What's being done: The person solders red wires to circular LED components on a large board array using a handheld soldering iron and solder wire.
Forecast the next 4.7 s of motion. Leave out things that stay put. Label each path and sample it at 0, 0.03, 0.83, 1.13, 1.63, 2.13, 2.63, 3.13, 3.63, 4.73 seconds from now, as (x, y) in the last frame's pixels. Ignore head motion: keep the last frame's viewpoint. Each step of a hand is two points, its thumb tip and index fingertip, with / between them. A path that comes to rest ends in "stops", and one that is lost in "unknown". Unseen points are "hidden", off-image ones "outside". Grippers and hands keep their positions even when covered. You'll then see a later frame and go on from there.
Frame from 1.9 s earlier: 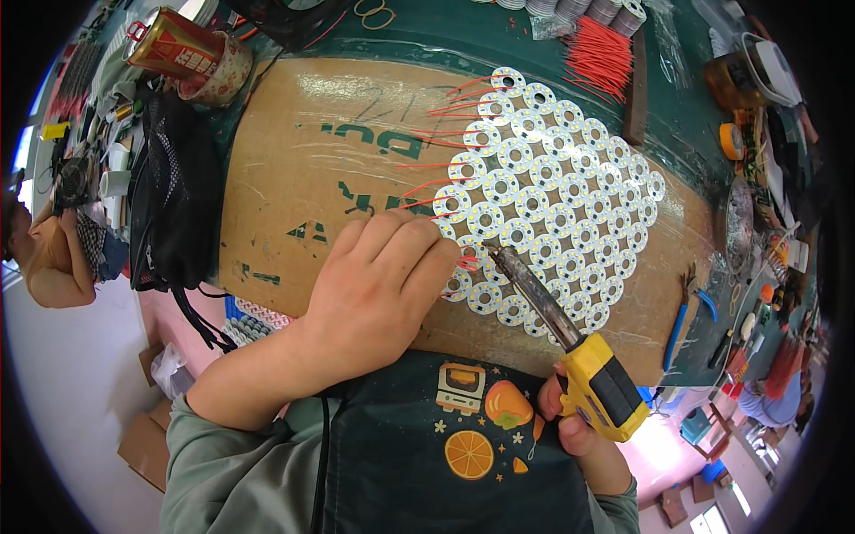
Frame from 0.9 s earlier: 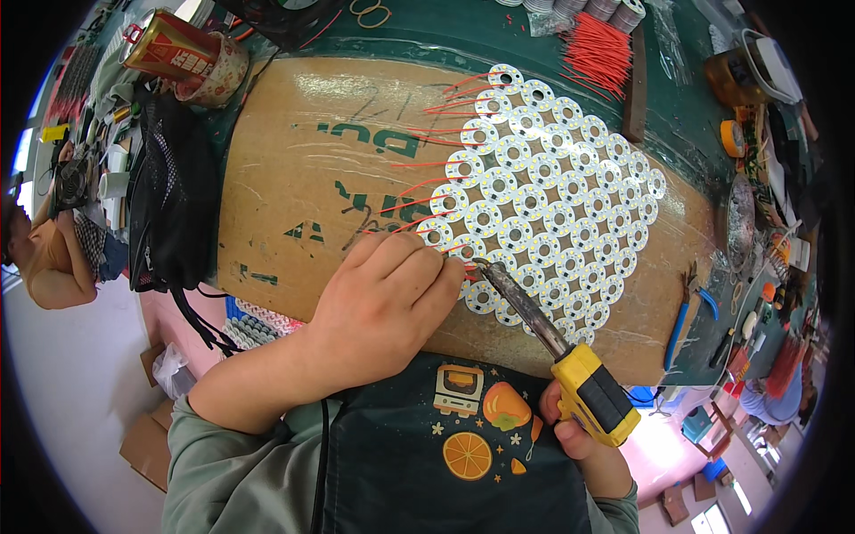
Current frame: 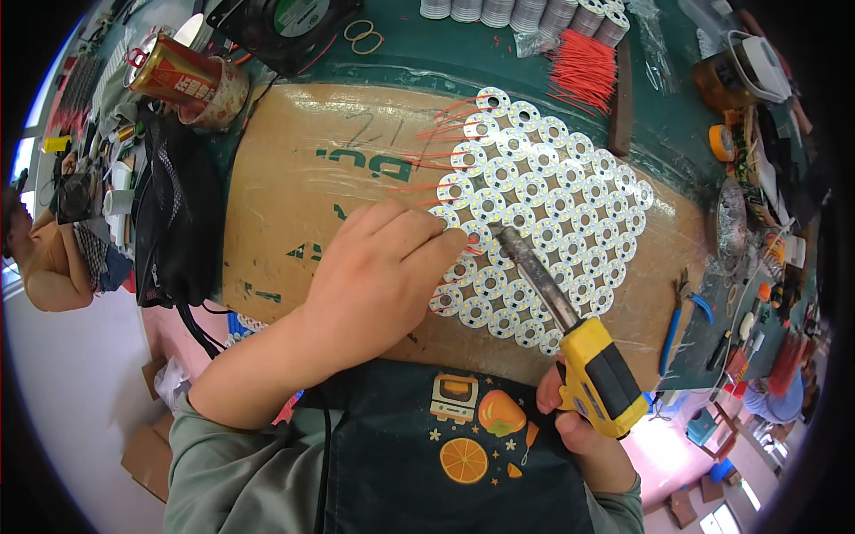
yellow and black soldering gun: (588, 347) (584, 346) (582, 339) (590, 341) (587, 357) (583, 354) (613, 345) (595, 315) (589, 314) (592, 333)
small bunch of red wires: (473, 243) (472, 240) (473, 239) (472, 240) (477, 257) (477, 255) (475, 252) (484, 207) (486, 207) (490, 220)
left hand: (431, 267)/(457, 243) (431, 262)/(457, 240) (432, 259)/(460, 235) (431, 259)/(458, 235) (432, 275)/(465, 251) (435, 270)/(463, 250) (439, 260)/(465, 244) (453, 216)/(473, 205) (454, 221)/(474, 204) (448, 239)/(479, 219)
right hand: (551, 426)/(553, 391) (546, 423)/(550, 392) (539, 414)/(547, 368) (552, 417)/(553, 363) (544, 419)/(550, 388) (544, 412)/(545, 395) (574, 423)/(572, 343) (563, 386)/(561, 367) (550, 391)/(553, 344) (552, 411)/(554, 349)

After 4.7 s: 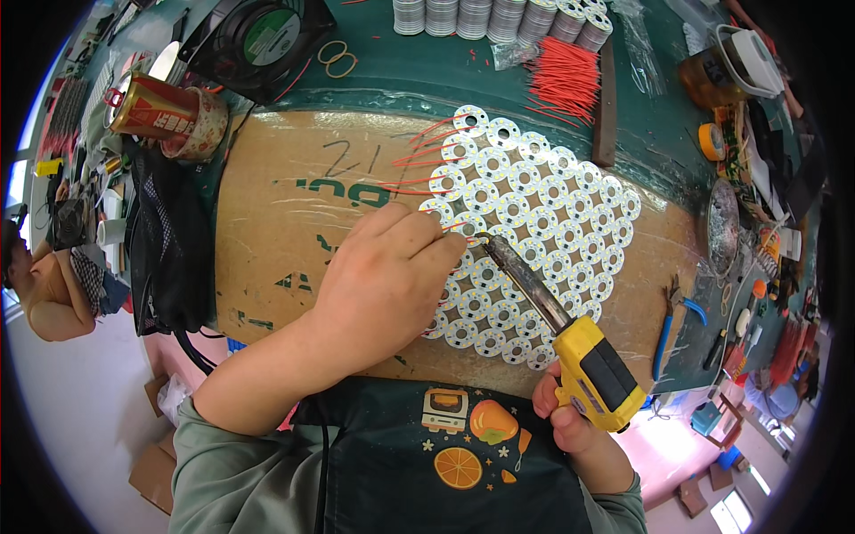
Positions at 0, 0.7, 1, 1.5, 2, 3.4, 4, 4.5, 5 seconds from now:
yellow and black soldering gun: (581, 346) (595, 344) (623, 316) (590, 296) (587, 295) (644, 304) (646, 302) (649, 303) (656, 300)
small bunch of red wires: (472, 243) (469, 241) (473, 222) (479, 194) (478, 195) hidden hidden hidden hidden
small bunch of red wires: hidden hidden hidden hidden hidden hidden hidden (454, 84) (464, 103)
left hand: (431, 263)/(460, 244) (433, 263)/(458, 243) (447, 232)/(465, 220) (450, 207)/(466, 197) (451, 208)/(468, 195) (547, 72)/(541, 67) (565, 56)/(555, 49) (432, 77)/(425, 73) (418, 58)/(416, 55)
right hand: (542, 424)/(543, 362) (556, 423)/(555, 348) (582, 401)/(584, 320) (556, 378)/(559, 321) (551, 379)/(558, 320) (606, 372)/(609, 305) (607, 369)/(611, 302) (608, 366)/(611, 302) (618, 368)/(615, 297)

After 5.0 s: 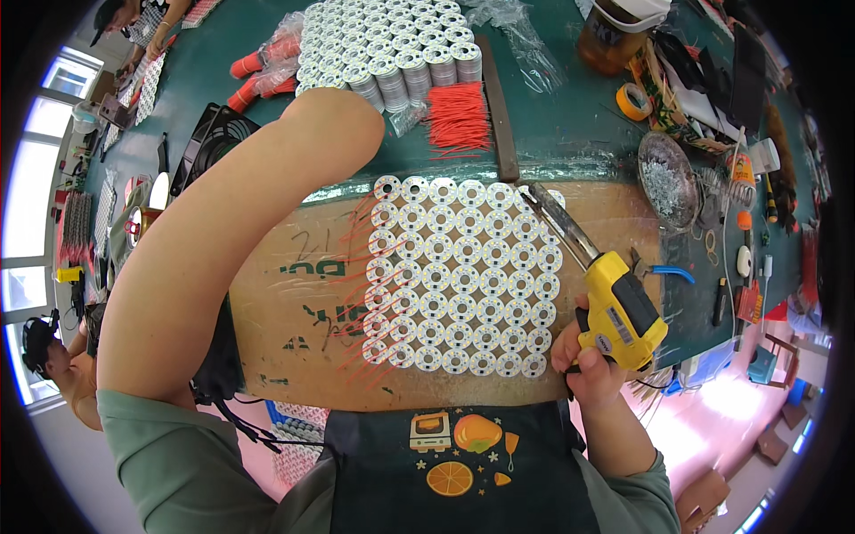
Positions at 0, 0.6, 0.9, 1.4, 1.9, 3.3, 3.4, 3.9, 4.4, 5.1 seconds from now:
yellow and black soldering gun: (611, 280) (612, 280) (610, 284) (545, 319) (547, 318) (541, 272) (540, 267) (535, 267) (552, 267) (547, 284)
small bunch of red wires: (387, 172) (399, 193) (406, 205) (424, 259) (423, 262) (419, 217) (418, 218) (418, 220) (417, 219) (424, 229)
left hand: (343, 148)/(342, 144) (358, 151)/(354, 150) (388, 221)/(389, 213) (400, 276)/(409, 255) (401, 278)/(408, 259) (399, 232)/(405, 220) (398, 234)/(404, 222) (397, 235)/(403, 223) (398, 234)/(401, 224) (400, 251)/(412, 232)
right hand: (583, 356)/(576, 291) (584, 355)/(579, 290) (583, 359)/(578, 295) (524, 391)/(524, 375) (520, 398)/(528, 348) unknown

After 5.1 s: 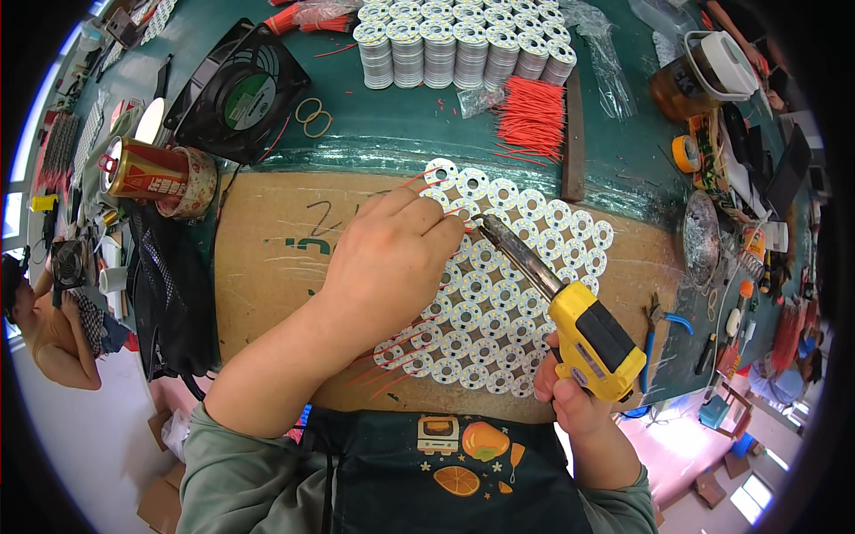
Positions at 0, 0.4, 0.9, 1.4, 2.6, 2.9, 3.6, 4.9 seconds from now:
yellow and black soldering gun: (576, 311) (574, 309) (583, 319) (601, 308) (579, 287) (591, 303) (576, 303) (587, 302)
small bunch of red wires: (469, 228) (469, 228) (466, 233) (465, 209) (467, 203) (468, 208) (473, 216) (500, 215)
left hand: (435, 246)/(456, 229) (440, 245)/(458, 228) (438, 248)/(452, 234) (441, 215)/(448, 208) (445, 215)/(452, 208) (447, 218)/(458, 210) (448, 232)/(460, 220) (472, 227)/(484, 222)
right hand: (545, 390)/(548, 333) (544, 384)/(547, 337) (554, 398)/(550, 330) (568, 397)/(562, 322) (550, 369)/(549, 316) (561, 385)/(557, 316) (546, 380)/(547, 335) (557, 379)/(561, 326)

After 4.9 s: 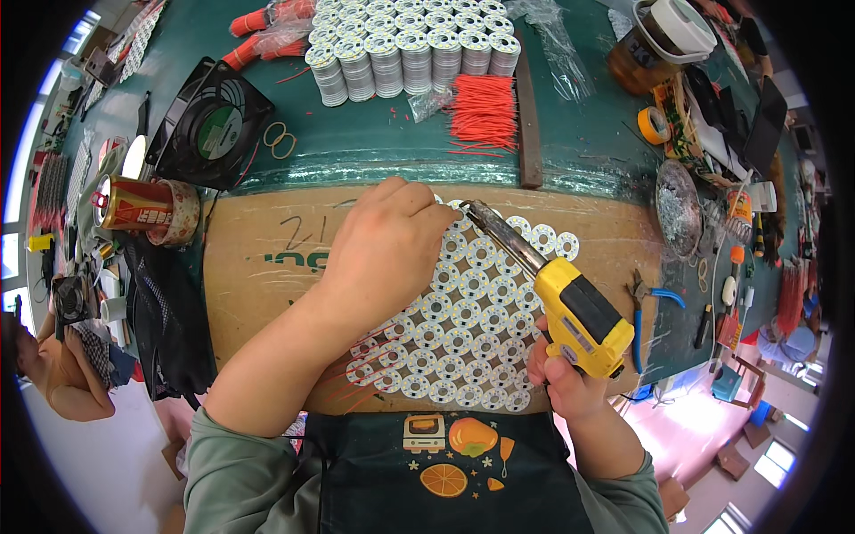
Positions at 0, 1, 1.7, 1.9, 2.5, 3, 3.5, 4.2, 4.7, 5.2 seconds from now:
yellow and black soldering gun: (562, 287) (611, 282) (603, 280) (602, 279) (604, 279) (562, 310) (565, 300) (585, 300) (560, 324) (560, 320)
small bunch of red wires: hidden hidden hidden (495, 98) (479, 144) (456, 231) (456, 231) (454, 231) (444, 248) (446, 248)
left hand: (435, 226)/(446, 219) (465, 164)/(460, 156) (476, 108)/(468, 105) (480, 105)/(474, 97) (464, 148)/(464, 138) (428, 246)/(446, 225) (427, 247)/(445, 226) (425, 245)/(444, 223) (412, 264)/(430, 243) (414, 265)/(432, 245)
right hand: (539, 367)/(540, 314) (583, 355)/(579, 297) (575, 352)/(571, 293) (572, 352)/(570, 294) (574, 354)/(571, 295) (539, 384)/(542, 336) (542, 378)/(542, 331) (571, 387)/(550, 315) (537, 410)/(532, 347) (534, 396)/(531, 348)

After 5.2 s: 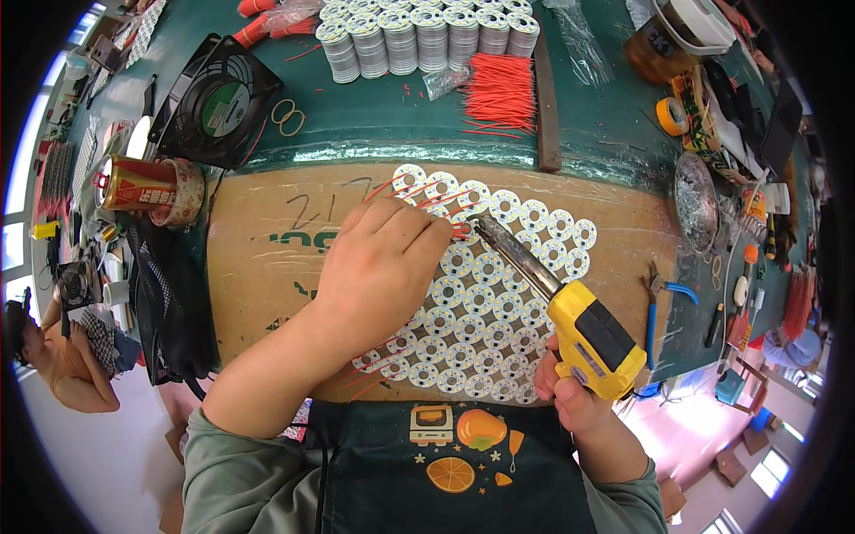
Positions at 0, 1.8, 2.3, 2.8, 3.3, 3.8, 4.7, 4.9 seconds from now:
yellow and black soldering gun: (574, 310) (572, 306) (585, 309) (586, 306) (575, 324) (573, 327) (594, 338) (581, 352)
small bunch of red wires: (460, 231) (460, 229) (460, 229) (454, 247) (463, 244) (464, 246) (461, 251) (460, 264)
left hand: (426, 248)/(445, 227) (429, 245)/(444, 227) (430, 245)/(444, 227) (414, 257)/(432, 242) (432, 255)/(448, 240) (433, 254)/(448, 241) (430, 258)/(446, 243) (421, 280)/(443, 264)
right hand: (545, 389)/(544, 338) (550, 385)/(547, 322) (561, 393)/(550, 322) (559, 394)/(552, 321) (542, 403)/(546, 345) (544, 402)/(546, 360) (566, 424)/(556, 354) (557, 430)/(549, 391)

